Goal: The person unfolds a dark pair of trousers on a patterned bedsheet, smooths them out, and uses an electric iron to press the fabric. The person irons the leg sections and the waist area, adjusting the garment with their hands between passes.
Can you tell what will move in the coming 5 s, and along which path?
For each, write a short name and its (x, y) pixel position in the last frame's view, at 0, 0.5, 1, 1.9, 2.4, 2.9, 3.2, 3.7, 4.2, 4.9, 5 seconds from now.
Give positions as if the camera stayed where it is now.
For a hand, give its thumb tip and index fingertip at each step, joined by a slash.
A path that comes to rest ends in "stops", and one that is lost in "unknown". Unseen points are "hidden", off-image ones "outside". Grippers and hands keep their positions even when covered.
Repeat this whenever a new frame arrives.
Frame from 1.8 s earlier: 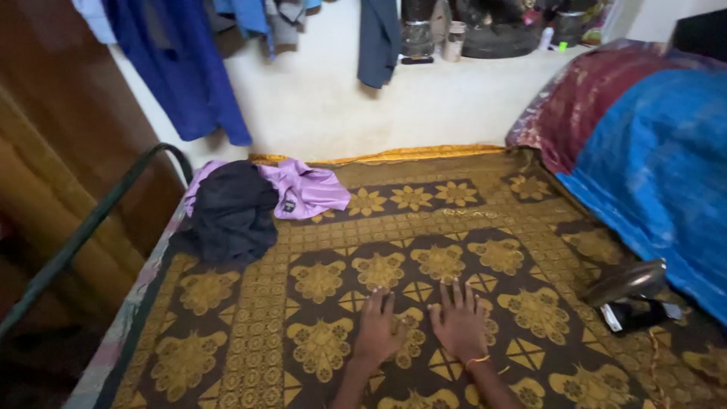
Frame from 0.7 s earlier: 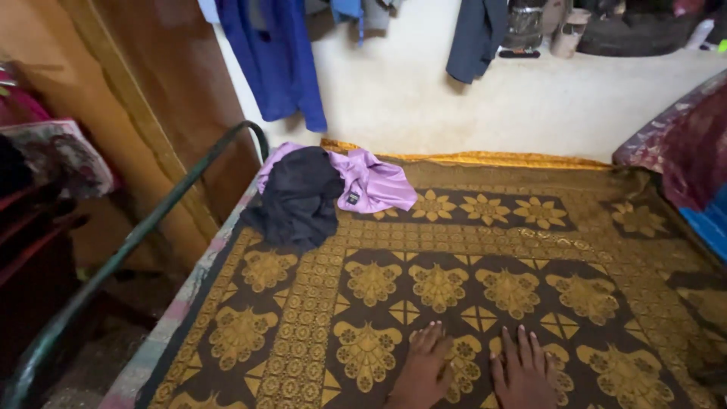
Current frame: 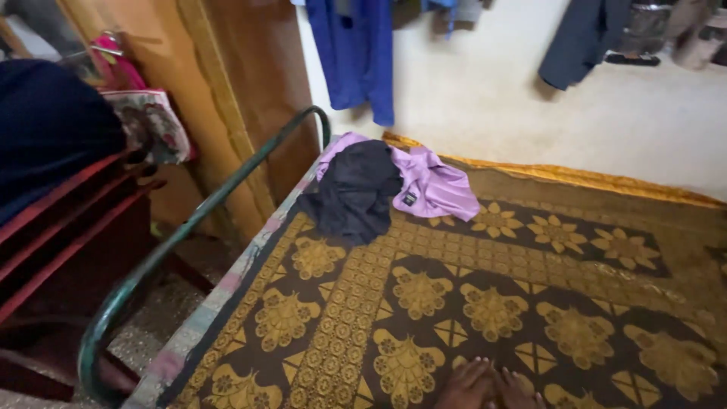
dark navy trousers: (354, 193) (354, 193) (354, 193) (455, 292) (488, 315) (518, 343) (539, 361) (536, 352) (555, 382) (628, 405) outside
left hand: (498, 391)/(494, 370) (474, 372)/(475, 355) (412, 302)/(412, 285) (481, 379)/(492, 357) (458, 333)/(439, 292) outside/(511, 396) (448, 354)/(447, 342) (493, 341)/(488, 316) (515, 388)/(496, 301) (534, 335)/(536, 309) (548, 334)/(552, 303)
right hand: (483, 387)/(489, 365) (467, 358)/(475, 336) (454, 331)/(462, 312) (518, 304)/(519, 295) (593, 329)/(586, 319) (646, 347)/(651, 328) outside (591, 356)/(595, 312) (591, 370)/(570, 318) outside outside

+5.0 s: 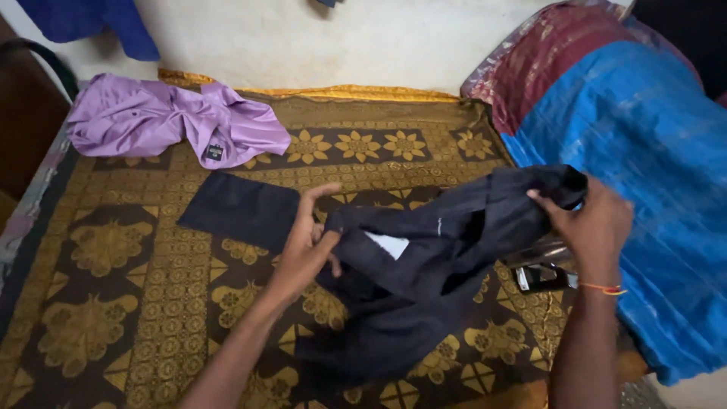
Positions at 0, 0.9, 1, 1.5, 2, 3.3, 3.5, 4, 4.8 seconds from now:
dark navy trousers: (415, 267) (383, 219) (296, 242) (265, 227) (290, 234) (285, 231) (301, 249) (274, 279) (286, 292)
left hand: (342, 233)/(343, 203) (303, 325)/(309, 303) (180, 358)/(165, 321) (191, 356)/(193, 341) (201, 325)/(197, 344) (176, 329)/(187, 341) (180, 329)/(188, 335) (136, 378)/(127, 368) (206, 222)/(207, 198)
right hand: (530, 197)/(563, 183) (317, 134)/(321, 110) (242, 162)/(238, 136) (334, 283)/(323, 266) (404, 312)/(421, 286) (440, 232)/(441, 217) (487, 247)/(487, 240) (366, 306)/(357, 284) (383, 205)/(394, 199)

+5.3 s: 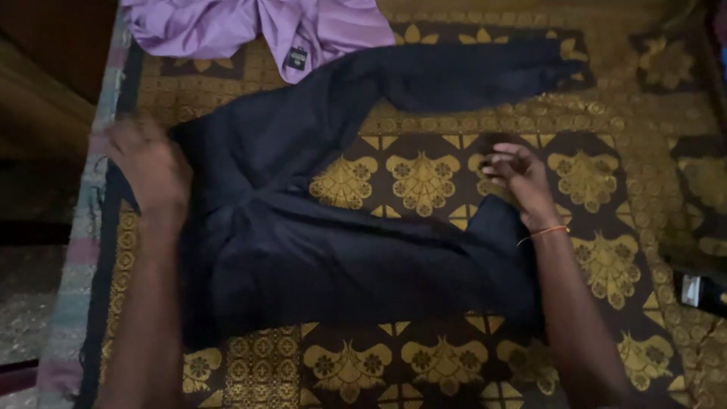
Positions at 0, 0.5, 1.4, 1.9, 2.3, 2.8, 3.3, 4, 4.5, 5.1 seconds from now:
dark navy trousers: (284, 216) (276, 204) (288, 204) (283, 199) (282, 201) (260, 209) (259, 219) (263, 222) (264, 226) (273, 231)
left hand: (171, 142)/(160, 132) (400, 330)/(403, 277) (321, 320)/(338, 286) (243, 320)/(247, 299) (222, 332)/(218, 317) (159, 343)/(175, 335) (126, 331)/(107, 335) (166, 330)/(178, 337) (199, 352)/(206, 329) (236, 346)/(238, 330)
right hand: (497, 162)/(496, 148) (523, 254)/(536, 229) (560, 269)/(569, 228) (604, 244)/(602, 234) (596, 238)/(600, 231) (328, 316)/(322, 297) (322, 333)/(312, 326) (329, 330)/(322, 319) (337, 329)/(333, 318) (334, 331)/(332, 325)

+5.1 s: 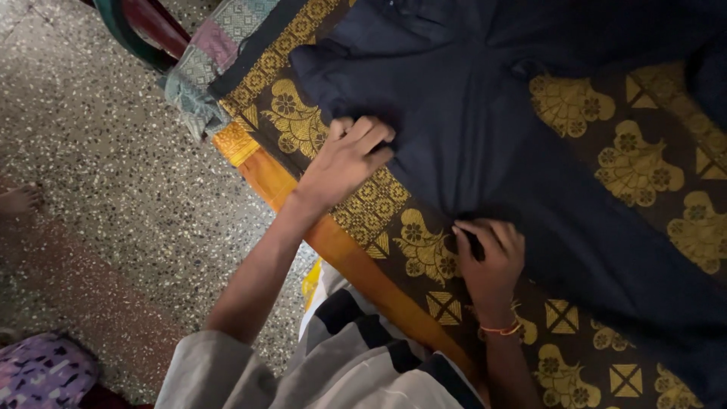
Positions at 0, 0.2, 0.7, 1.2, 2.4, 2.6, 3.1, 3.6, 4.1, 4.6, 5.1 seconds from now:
dark navy trousers: (500, 97) (499, 99) (489, 103) (468, 94) (550, 155) (655, 193) outside outside outside (667, 174) (524, 96)
left hand: (377, 165)/(387, 155) (369, 174)/(381, 161) (359, 189)/(369, 177) (275, 97)/(245, 75) (566, 319)/(593, 306) (597, 339)/(637, 330) (612, 323)/(657, 336) (639, 339)/(696, 359) (653, 338)/(704, 359) (644, 332)/(695, 352) (563, 283)/(628, 301)
right hand: (454, 228)/(460, 223) (455, 231)/(458, 227) (450, 242)/(448, 237) (399, 228)/(404, 211) outside outside outside outside outside outside outside

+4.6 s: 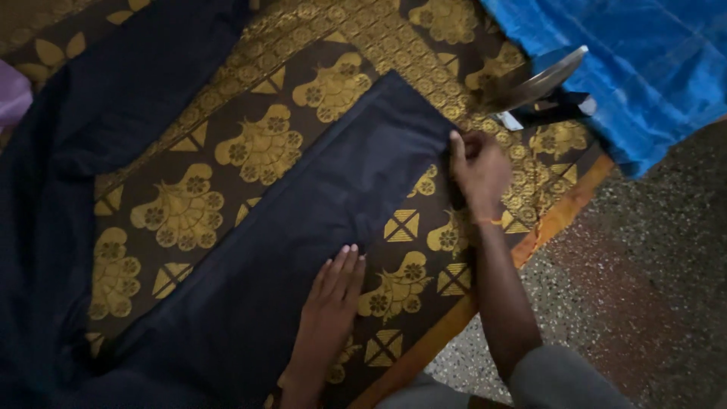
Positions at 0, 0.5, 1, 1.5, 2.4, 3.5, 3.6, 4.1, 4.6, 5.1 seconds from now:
dark navy trousers: (153, 352) (103, 387) (123, 357) stops
left hand: (345, 294)/(363, 257) (293, 369)/(312, 312) (310, 342)/(291, 303) (292, 315)/(266, 280) (292, 311)/(267, 275) (294, 311)/(268, 276) (295, 312)/(269, 276) (186, 381)/(149, 354) outside/(185, 387) (242, 376)/(215, 341)
right hand: (456, 141)/(467, 150) (483, 141)/(495, 146) (351, 233)/(345, 221) (376, 166)/(385, 120) (402, 183)/(421, 144) (371, 156)/(373, 116) (384, 133)/(399, 96) (267, 287)/(251, 248) outside/(173, 378) (391, 200)/(391, 169)

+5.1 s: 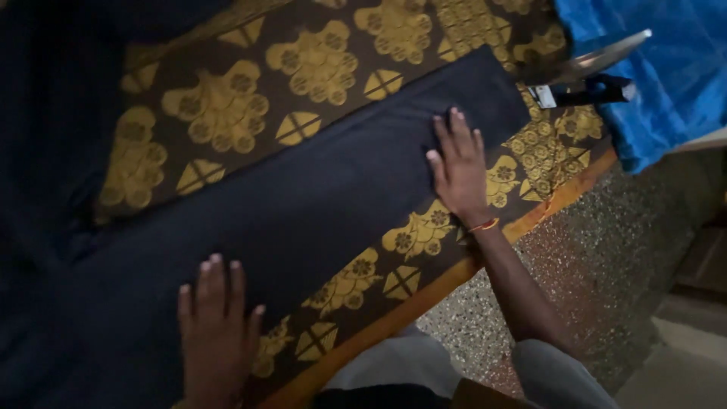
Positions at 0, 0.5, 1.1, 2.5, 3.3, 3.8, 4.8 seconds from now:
dark navy trousers: (108, 261) (108, 261) (108, 261) (249, 181) (198, 195) stops
black and silver electric iron: (585, 76) (585, 76) (602, 67) (612, 155) (494, 114) (475, 36) (516, 128)
left hand: (260, 306)/(234, 264) (426, 226)/(434, 184) (419, 187)/(420, 173) (494, 105)/(497, 98) (443, 147)/(439, 111) (430, 147)/(429, 110) (425, 149)/(423, 109)
right hand: (433, 149)/(440, 117) (568, 90)/(600, 85) (626, 47)/(642, 50) (641, 154)/(641, 175) (508, 93)/(521, 87) outside/(501, 2) (528, 111)/(536, 102)

